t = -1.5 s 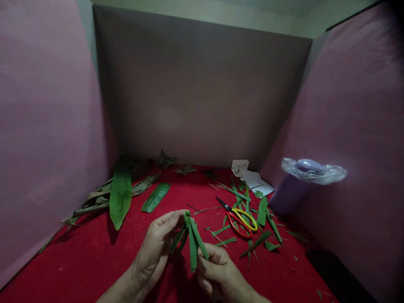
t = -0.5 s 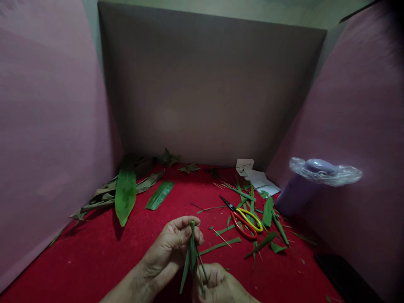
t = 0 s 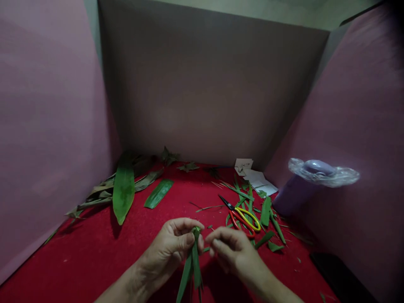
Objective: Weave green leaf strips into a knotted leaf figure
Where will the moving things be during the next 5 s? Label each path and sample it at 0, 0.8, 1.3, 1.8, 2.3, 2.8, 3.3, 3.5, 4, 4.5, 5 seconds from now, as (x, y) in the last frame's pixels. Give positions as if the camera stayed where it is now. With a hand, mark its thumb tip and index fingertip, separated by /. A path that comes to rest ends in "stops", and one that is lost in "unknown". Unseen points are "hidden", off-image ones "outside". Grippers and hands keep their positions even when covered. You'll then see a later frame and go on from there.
woven green leaf figure: (194, 252) (197, 258) (198, 261) (198, 250) (187, 229) (192, 236) (193, 242) (194, 244) (195, 245) (196, 246) (190, 236)
left hand: (198, 236)/(202, 227) (202, 243)/(203, 239) (205, 242)/(204, 244) (202, 236)/(204, 236) (187, 217)/(187, 211) (190, 222)/(194, 216) (189, 222)/(195, 219) (189, 222)/(192, 220) (188, 223)/(191, 220) (189, 222)/(189, 221) (189, 216)/(185, 215)
right hand: (208, 241)/(207, 246) (210, 223)/(211, 235) (205, 234)/(203, 240) (202, 210)/(202, 218) (198, 238)/(196, 239) (199, 225)/(187, 244) (196, 236)/(191, 254) (196, 235)/(193, 250) (196, 237)/(194, 250) (197, 237)/(201, 250) (215, 216)/(190, 240)

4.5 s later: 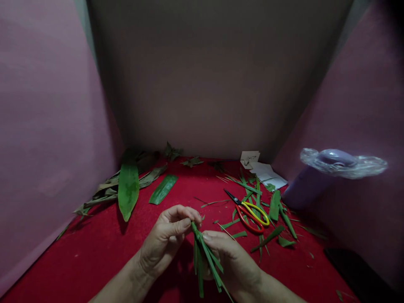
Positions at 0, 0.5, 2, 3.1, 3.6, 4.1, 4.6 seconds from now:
woven green leaf figure: (201, 244) (195, 234) (207, 225) stops
left hand: (193, 220)/(193, 219) (193, 213)/(189, 212) (202, 221)/(200, 218) (203, 222)/(202, 223) (210, 232)/(206, 226) (208, 229)/(204, 231) (207, 229)/(205, 228)
right hand: (202, 235)/(206, 247) (220, 212)/(195, 237) (216, 221)/(212, 224) (207, 226)/(205, 223) (208, 224)/(207, 223) (207, 230)/(206, 225) (207, 229)/(205, 225)

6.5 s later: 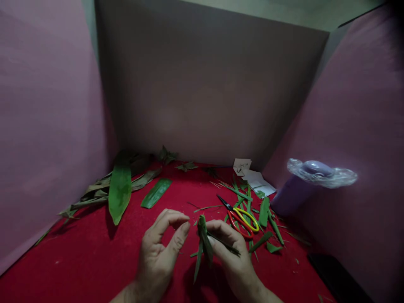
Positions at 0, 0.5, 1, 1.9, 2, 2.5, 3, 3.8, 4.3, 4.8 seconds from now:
woven green leaf figure: (204, 237) (200, 246) (200, 244) (203, 247) (205, 246) (203, 239) (198, 237) (200, 253) (204, 264) (202, 263)
scissors with red and yellow handles: (237, 215) (237, 215) (237, 215) (237, 215) (237, 215) (237, 215) (235, 214) (246, 223) (258, 268) (259, 271)
left hand: (185, 226)/(189, 224) (189, 227)/(193, 230) (192, 222)/(193, 225) (197, 233)/(198, 228) (197, 233)/(196, 221) (200, 231)/(203, 222) (196, 225)/(199, 223) (201, 240)/(202, 238) (205, 251)/(205, 250) (204, 251)/(205, 249)
right hand: (207, 238)/(204, 233) (202, 245)/(197, 241) (204, 251)/(199, 244) (207, 249)/(200, 244) (208, 248)/(202, 242) (208, 241)/(207, 230) (236, 223)/(229, 215) (248, 243)/(236, 212) (268, 271)/(244, 248) (272, 278)/(246, 252)

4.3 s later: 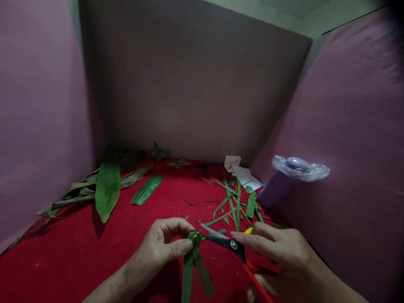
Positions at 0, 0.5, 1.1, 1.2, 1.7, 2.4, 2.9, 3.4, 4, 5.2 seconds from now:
woven green leaf figure: (194, 254) (193, 253) (193, 253) (193, 254) (193, 253) (192, 252) (193, 251) (185, 234) stops
scissors with red and yellow handles: (244, 255) (245, 258) (244, 258) (244, 258) (244, 257) (243, 257) (250, 247) (221, 207) (228, 212) (228, 212)
left hand: (195, 243)/(196, 242) (195, 242)/(195, 241) (194, 243)/(196, 239) (195, 242)/(197, 239) (196, 240)/(196, 239) (195, 241)/(196, 240) (195, 240)/(196, 236) (187, 224)/(188, 219) (185, 222)/(191, 210) (180, 218)/(183, 226)
right hand: (252, 256)/(232, 237) (255, 262)/(234, 241) (254, 262)/(232, 241) (253, 262)/(232, 242) (253, 261)/(234, 242) (253, 259)/(233, 238) (254, 252)/(241, 227) (221, 213)/(215, 212) (185, 221)/(178, 230) (189, 225)/(186, 229)

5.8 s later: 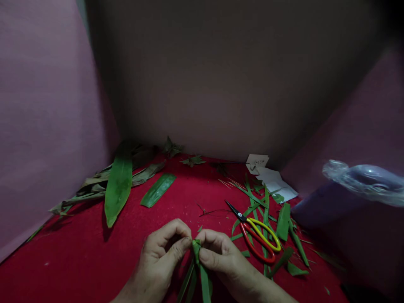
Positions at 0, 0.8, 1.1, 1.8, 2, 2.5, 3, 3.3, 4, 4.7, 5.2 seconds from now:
left hand: (192, 237)/(189, 251) (194, 245)/(198, 260) (194, 245)/(197, 263) (195, 243)/(195, 256) (194, 245)/(196, 259) (197, 247)/(199, 260) (197, 246)/(199, 260) (197, 246)/(199, 259) (196, 247)/(199, 259) (194, 241)/(197, 248) (199, 247)/(199, 253)
right hand: (200, 255)/(197, 254) (201, 259)/(198, 250) (200, 261)/(200, 250) (207, 247)/(203, 237) (210, 242)/(205, 239) (209, 242)/(207, 250) (212, 239)/(209, 251) stops

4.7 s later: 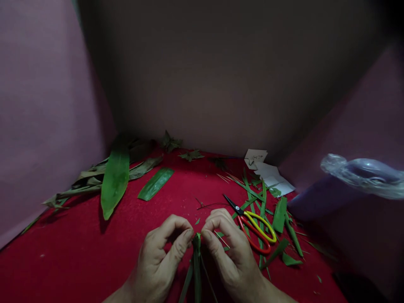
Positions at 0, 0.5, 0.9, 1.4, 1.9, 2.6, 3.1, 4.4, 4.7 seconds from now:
woven green leaf figure: (197, 255) (196, 254) (196, 255) (197, 253) (196, 251) (199, 245) (199, 247) (203, 283) (212, 295)
left hand: (191, 232)/(194, 239) (195, 238)/(196, 244) (191, 234)/(192, 250) (188, 229)/(188, 242) (183, 234)/(191, 223) (198, 252)/(197, 212) (198, 243)/(195, 215) (204, 283)/(199, 237) (214, 300)/(208, 261)
right hand: (209, 231)/(207, 243) (209, 230)/(207, 244) (209, 233)/(206, 245) (209, 230)/(207, 244) (208, 228)/(207, 240) (206, 225)/(205, 235) (236, 217)/(224, 215) (216, 254)/(210, 248) (220, 263)/(214, 255)

